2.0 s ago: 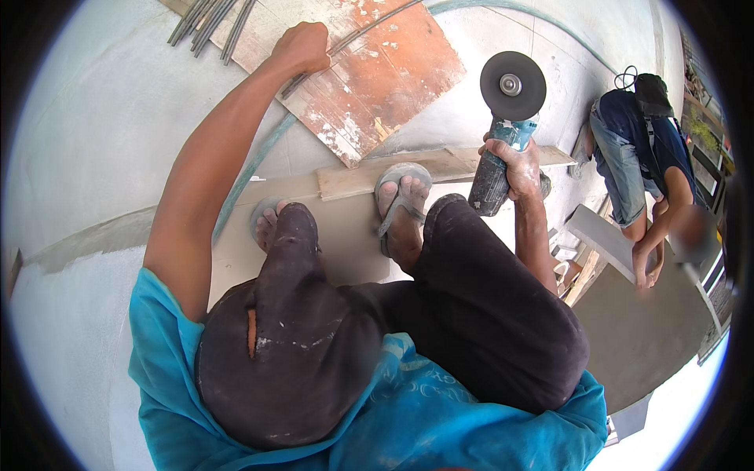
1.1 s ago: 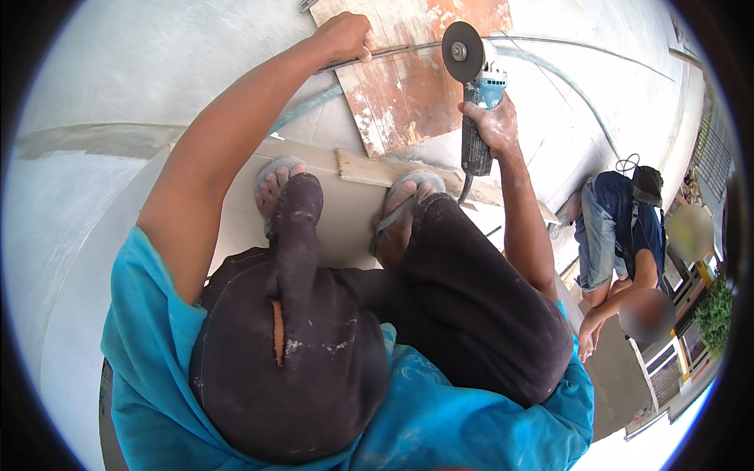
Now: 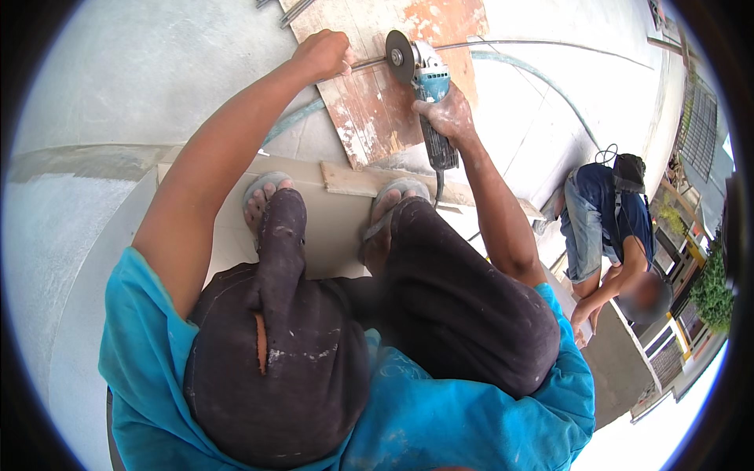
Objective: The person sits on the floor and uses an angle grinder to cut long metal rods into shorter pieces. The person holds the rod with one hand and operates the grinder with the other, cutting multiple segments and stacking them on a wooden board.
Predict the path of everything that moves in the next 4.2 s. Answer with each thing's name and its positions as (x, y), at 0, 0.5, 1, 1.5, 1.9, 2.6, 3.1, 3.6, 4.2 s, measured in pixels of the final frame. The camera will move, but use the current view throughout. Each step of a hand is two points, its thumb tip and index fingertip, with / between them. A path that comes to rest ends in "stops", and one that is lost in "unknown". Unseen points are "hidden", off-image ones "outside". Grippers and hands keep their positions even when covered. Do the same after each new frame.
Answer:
teal angle grinder: (430, 91) (430, 96) (442, 100) (431, 95) (431, 91) (434, 90) (435, 98) (434, 91) (434, 89)
long metal rod: (485, 42) (483, 43) (479, 42) (484, 44) (482, 42) (477, 44) (472, 45) stops
short rusty metal rod: (348, 67) (345, 70) (332, 39) (312, 15) stops
left hand: (345, 71)/(343, 59) (344, 70)/(342, 61) (340, 42)/(335, 35) (338, 70)/(342, 71) (339, 71)/(344, 73) (344, 72)/(348, 73) stops
right hand: (417, 106)/(432, 87) (418, 112)/(431, 92) (429, 116)/(440, 100) (420, 111)/(435, 90) stops

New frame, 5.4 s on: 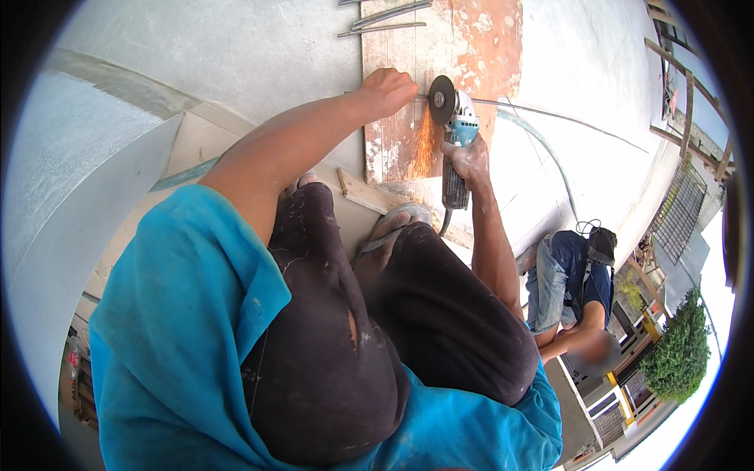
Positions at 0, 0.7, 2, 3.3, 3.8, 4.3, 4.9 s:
teal angle grinder: (459, 134) (460, 136) (506, 230) (491, 216) (491, 231) (492, 229) (479, 165)
long metal rod: (501, 104) (502, 104) (553, 143) (529, 114) (499, 107) (479, 101) (501, 104)
short rusty metal rod: (382, 28) (382, 28) (382, 28) (392, 26) (442, 100) (421, 96) (397, 93)
left hand: (396, 95)/(398, 97) (396, 95)/(397, 98) (414, 138)/(403, 130) (383, 27)/(381, 23) (435, 98)/(436, 90) (414, 92)/(414, 81) (390, 93)/(392, 82)
right hand: (446, 147)/(456, 132) (444, 147)/(455, 133) (493, 227)/(499, 223) (478, 217)/(484, 213) (478, 231)/(484, 227) (478, 227)/(485, 224) (462, 173)/(474, 166)

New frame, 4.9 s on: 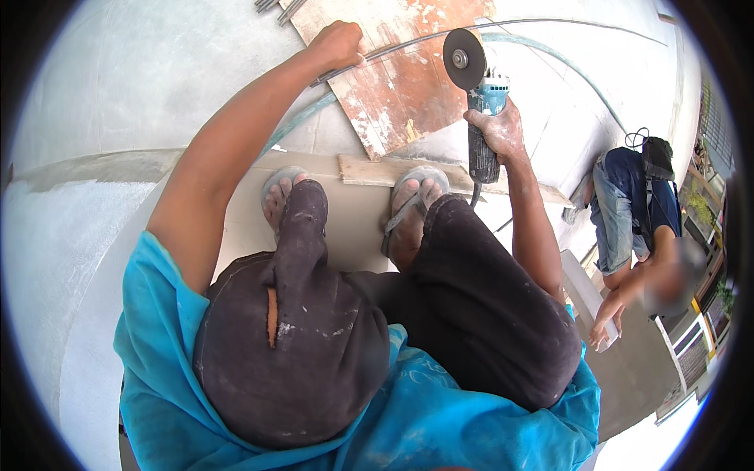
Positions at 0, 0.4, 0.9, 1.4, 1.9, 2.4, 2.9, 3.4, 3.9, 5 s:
teal angle grinder: (484, 101) (455, 85) (446, 77) (446, 76) (460, 92) (451, 80) (448, 76) (449, 73) (453, 77) (453, 70)
short rusty metal rod: (355, 62) (356, 64) (358, 60) (357, 62) (340, 33) (312, 11) stops
left hand: (360, 63)/(358, 52) (361, 64)/(359, 53) (364, 65)/(361, 57) (364, 61)/(360, 54) (347, 37)/(343, 31) (348, 63)/(353, 64) (349, 67)/(354, 66) (358, 65)/(359, 68) stops
right hand: (468, 116)/(481, 103) (443, 101)/(456, 83) (435, 94)/(448, 74) (435, 94)/(448, 75) (449, 109)/(462, 93) (439, 98)/(452, 78) (437, 93)/(450, 73) (440, 90)/(451, 72) stops

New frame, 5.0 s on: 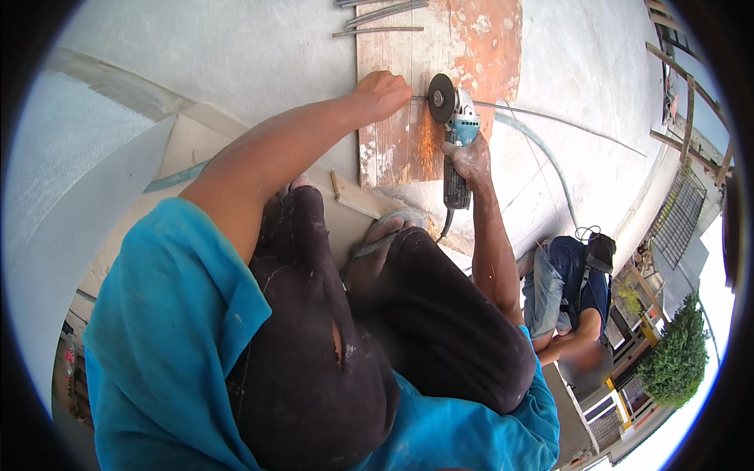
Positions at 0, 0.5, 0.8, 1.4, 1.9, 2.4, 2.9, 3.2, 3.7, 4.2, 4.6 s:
teal angle grinder: (459, 134) (460, 136) (459, 130) (460, 134) (458, 137) (477, 170) (497, 225) (513, 242) (500, 229) (496, 206) (503, 173)
long metal rod: (501, 107) (499, 107) (499, 108) (499, 107) (498, 107) (516, 110) (524, 109) (574, 139) (496, 137) stops
short gray metal rod: hidden hidden hidden hidden hidden hidden hidden (427, 114) (364, 78) hidden hidden
left hand: (389, 99)/(388, 101) (389, 99)/(388, 101) (389, 100)/(388, 101) (388, 99)/(389, 101) (392, 101)/(389, 103) (393, 103)/(389, 101) (403, 103)/(385, 102) (433, 126)/(419, 120) (376, 81)/(373, 76) (440, 177)/(437, 159) (443, 203)/(434, 184)
right hand: (446, 147)/(458, 133) (445, 150)/(458, 136) (446, 144)/(457, 130) (445, 148)/(457, 134) (445, 149)/(456, 137) (459, 177)/(470, 170) (483, 224)/(491, 218) (500, 235)/(506, 232) (488, 226)/(492, 222) (485, 204)/(485, 198) (494, 168)/(489, 165)

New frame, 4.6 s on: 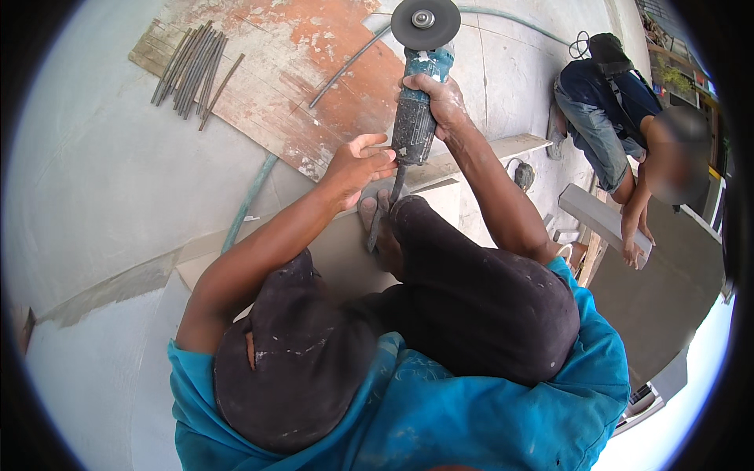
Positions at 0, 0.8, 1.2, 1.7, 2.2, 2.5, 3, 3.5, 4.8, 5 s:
teal angle grinder: (423, 73) (381, 64) (488, 106) (438, 82) (446, 64) (453, 71) (455, 75) (459, 78) stops
left hand: (392, 151)/(383, 138) (408, 148)/(383, 132) (301, 112)/(292, 105) (255, 155)/(250, 151) (234, 161)/(236, 156) (206, 141)/(205, 142) (174, 68)/(165, 70) (173, 65)/(168, 67) (183, 64)/(170, 66) (180, 62)/(169, 67)
right hand: (408, 79)/(407, 78) (356, 90)/(375, 69) (469, 99)/(482, 75) (430, 93)/(446, 81) (436, 76)/(443, 70) (441, 79)/(449, 75) (442, 85)/(452, 83) (446, 87)/(454, 84) stops

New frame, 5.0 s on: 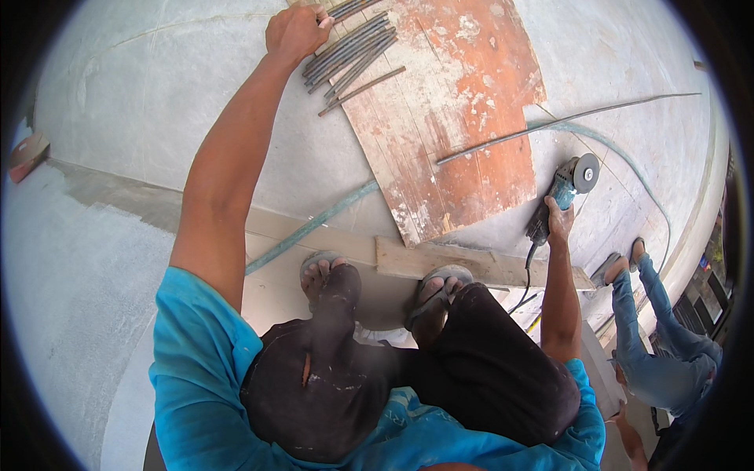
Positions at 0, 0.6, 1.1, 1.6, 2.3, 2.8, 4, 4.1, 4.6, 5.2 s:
left hand: (333, 23)/(318, 19) (348, 40)/(320, 26) (346, 36)/(319, 25) (346, 36)/(319, 26) (348, 41)/(321, 26) (346, 40)/(320, 25) (327, 18)/(315, 15) (334, 22)/(317, 15) (335, 23)/(314, 12) (340, 29)/(309, 19)

